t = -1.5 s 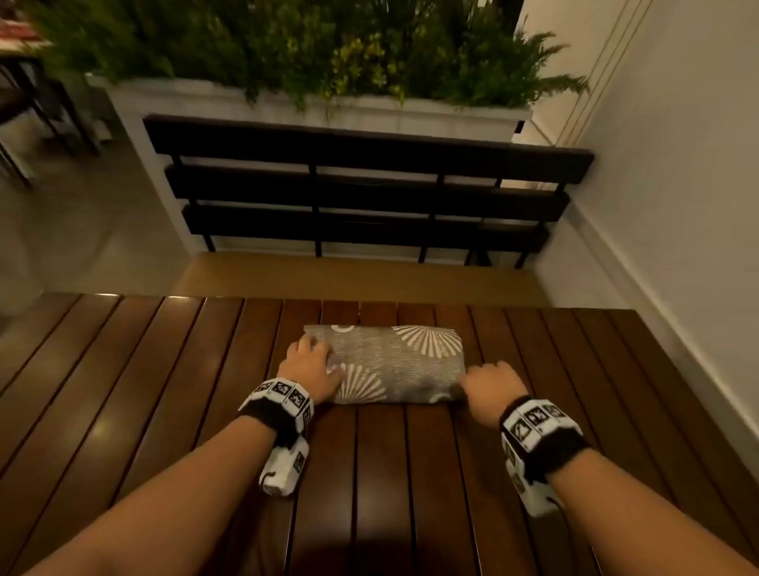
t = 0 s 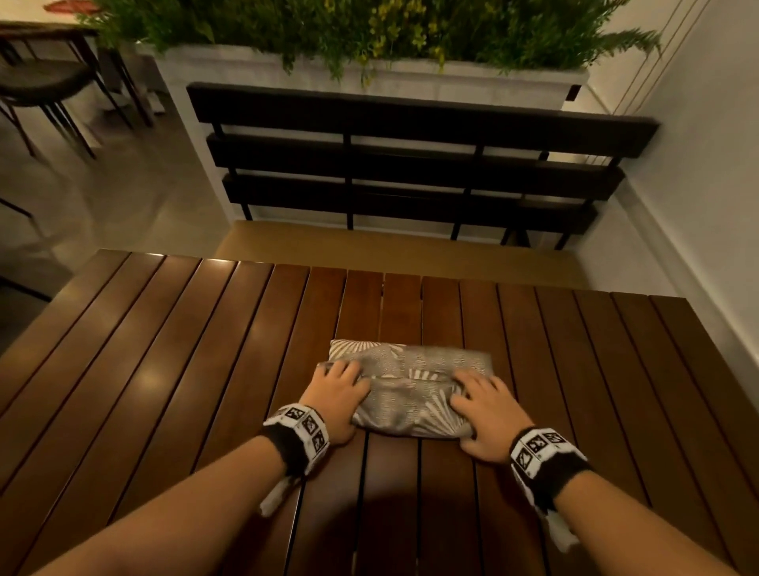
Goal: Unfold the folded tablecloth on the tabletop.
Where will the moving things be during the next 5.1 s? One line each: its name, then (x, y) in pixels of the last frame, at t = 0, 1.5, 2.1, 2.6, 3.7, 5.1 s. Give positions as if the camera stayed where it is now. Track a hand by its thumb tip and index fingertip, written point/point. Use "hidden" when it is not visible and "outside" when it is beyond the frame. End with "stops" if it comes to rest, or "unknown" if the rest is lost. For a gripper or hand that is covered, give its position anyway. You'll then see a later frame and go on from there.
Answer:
grey patterned tablecloth: (409, 390) (407, 435) (404, 445) (400, 443) (404, 407) (398, 400)
left hand: (354, 425)/(365, 385) (367, 426)/(383, 376) (351, 398)/(373, 388) (371, 318)/(368, 294) (427, 404)/(415, 383) (439, 451)/(432, 460)
right hand: (468, 453)/(459, 417) (455, 394)/(458, 397) (449, 379)/(434, 353) (455, 335)/(456, 298) (424, 379)/(432, 338) (442, 327)/(442, 302)

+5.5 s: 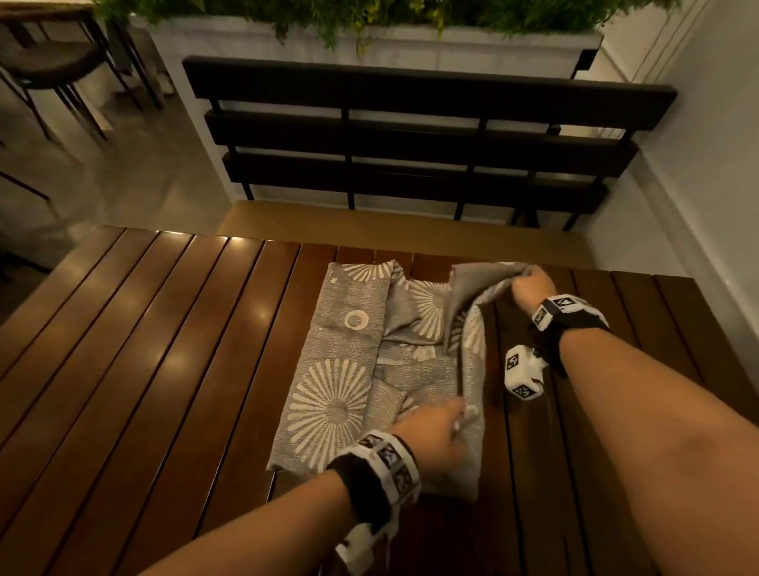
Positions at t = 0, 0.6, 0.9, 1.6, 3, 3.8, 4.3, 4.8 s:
grey patterned tablecloth: (389, 378) (398, 380) (394, 378) (426, 387) (426, 392) (385, 390) (368, 378) (354, 390)
left hand: (464, 435)/(462, 417) (449, 452)/(393, 413) (433, 444)/(400, 400) (536, 491)/(545, 428) (402, 442)/(399, 366) (231, 398)/(239, 375) (267, 429)/(268, 374) (277, 377)/(265, 342)
right hand: (518, 281)/(512, 280) (477, 307)/(485, 248) (457, 345)/(434, 319) (509, 335)/(508, 342) (483, 364)/(490, 362) (288, 270)/(322, 241) (332, 335)/(338, 322) (376, 420)/(391, 347)

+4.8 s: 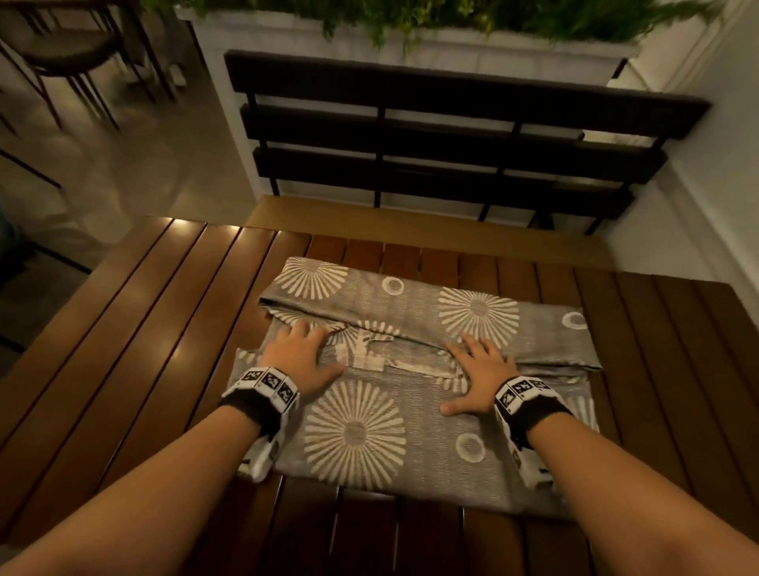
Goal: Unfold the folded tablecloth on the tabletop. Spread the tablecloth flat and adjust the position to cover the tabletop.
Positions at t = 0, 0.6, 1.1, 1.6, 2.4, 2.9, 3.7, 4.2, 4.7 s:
grey patterned tablecloth: (417, 382) (434, 416) (441, 418) (445, 415) (435, 389) (439, 370) (441, 384) (436, 450) (443, 450)
left hand: (345, 368)/(327, 333) (368, 347)/(344, 318) (339, 324)/(334, 331) (360, 351)/(361, 355) (385, 363)/(385, 321) (378, 407)/(363, 347) (377, 470)/(375, 450) (412, 568)/(410, 528) outside/(437, 522)
right hand: (441, 411)/(447, 342) (483, 375)/(494, 368) (564, 365)/(571, 367) (540, 381)/(539, 381) (487, 381)/(493, 325) (508, 431)/(492, 353) (537, 497)/(526, 471) outside outside/(538, 562)

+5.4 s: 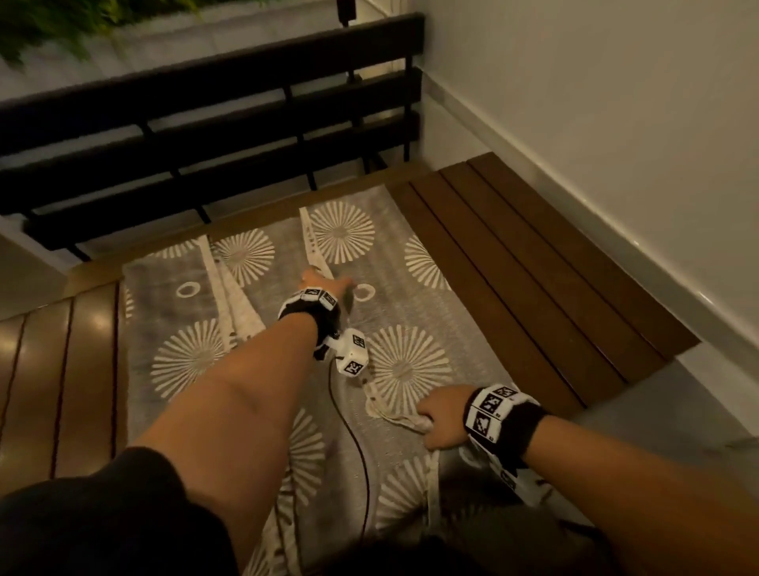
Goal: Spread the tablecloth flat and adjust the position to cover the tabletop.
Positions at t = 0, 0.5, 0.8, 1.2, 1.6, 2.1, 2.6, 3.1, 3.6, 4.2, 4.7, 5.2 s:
grey patterned tablecloth: (326, 374) (318, 352) (316, 343) (409, 299) (419, 306) (392, 321) (385, 314) (385, 325) (335, 335) (266, 344) (164, 410) (164, 420)
left hand: (353, 280)/(318, 275) (341, 260)/(337, 271) (355, 248)/(354, 251) (528, 128)/(504, 134) (519, 273)/(496, 247) (504, 309)/(475, 260) (489, 263)/(460, 238) (321, 400)/(261, 382) (255, 449)/(261, 388) (103, 514)/(125, 470) outside/(58, 554) outside
right hand: (427, 445)/(440, 429) (429, 439)/(433, 425) (443, 424)/(451, 429) (629, 341)/(634, 337) (597, 307)/(582, 298) (522, 308)/(507, 267) (529, 290)/(515, 253) (333, 305)/(332, 309) (242, 341)/(270, 289) (124, 313)/(126, 285) (47, 423)/(53, 411) (15, 532)/(3, 513)

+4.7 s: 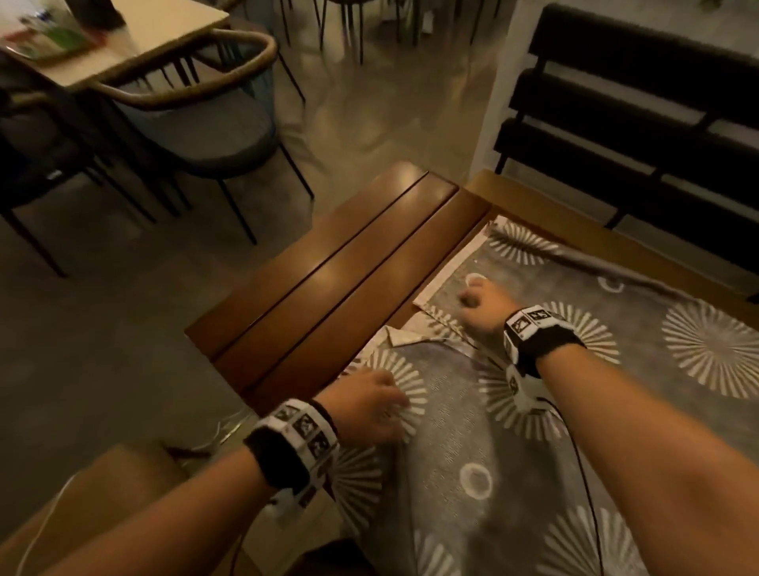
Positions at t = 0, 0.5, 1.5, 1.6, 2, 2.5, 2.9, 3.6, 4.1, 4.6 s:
grey patterned tablecloth: (551, 416) (548, 425) (607, 455) (627, 467) (612, 439) (630, 460) (657, 475) (668, 503) (686, 506) (674, 504)
left hand: (401, 431)/(405, 408) (356, 469)/(346, 457) (488, 392)/(491, 340) (483, 389)/(489, 339) (440, 347)/(449, 299) (551, 397)/(564, 352) (587, 427)/(600, 379) (638, 486)/(671, 422) (694, 513)/(652, 415) (658, 445)/(618, 413)
right hand: (461, 308)/(462, 298) (397, 359)/(395, 332) (589, 401)/(621, 386) (652, 438)/(714, 431) (639, 421)/(691, 398) (713, 508)/(750, 478) (748, 536)/outside (756, 561)/outside (755, 540)/outside (755, 474)/outside

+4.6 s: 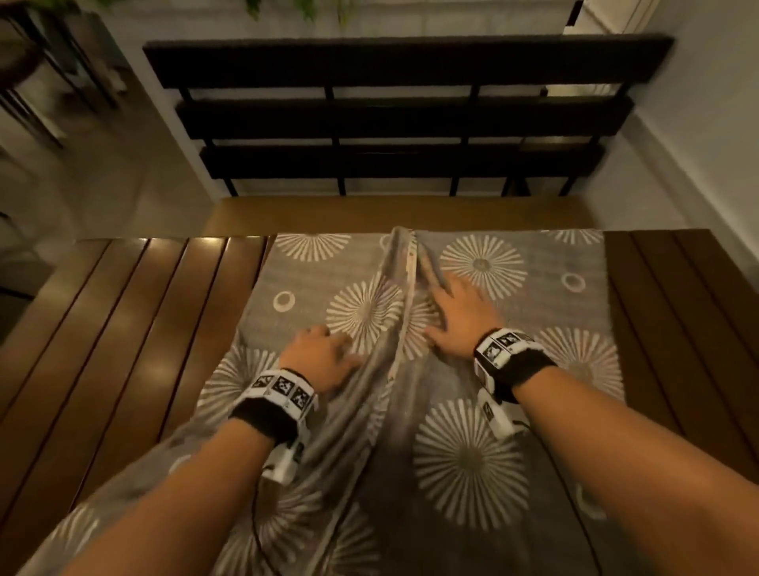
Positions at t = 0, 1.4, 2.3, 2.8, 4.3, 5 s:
grey patterned tablecloth: (397, 386) (414, 421) (420, 415) (418, 423) (421, 374) (374, 362)
left hand: (361, 356)/(343, 348) (367, 408)/(351, 366) (443, 439)/(452, 390) (450, 446)/(443, 366) (411, 408)/(396, 370) (204, 438)/(235, 421)
right hand: (422, 330)/(427, 285) (431, 408)/(433, 368) (501, 454)/(512, 411) (613, 532)/(642, 495) (393, 304)/(418, 289) (307, 287)/(299, 274)

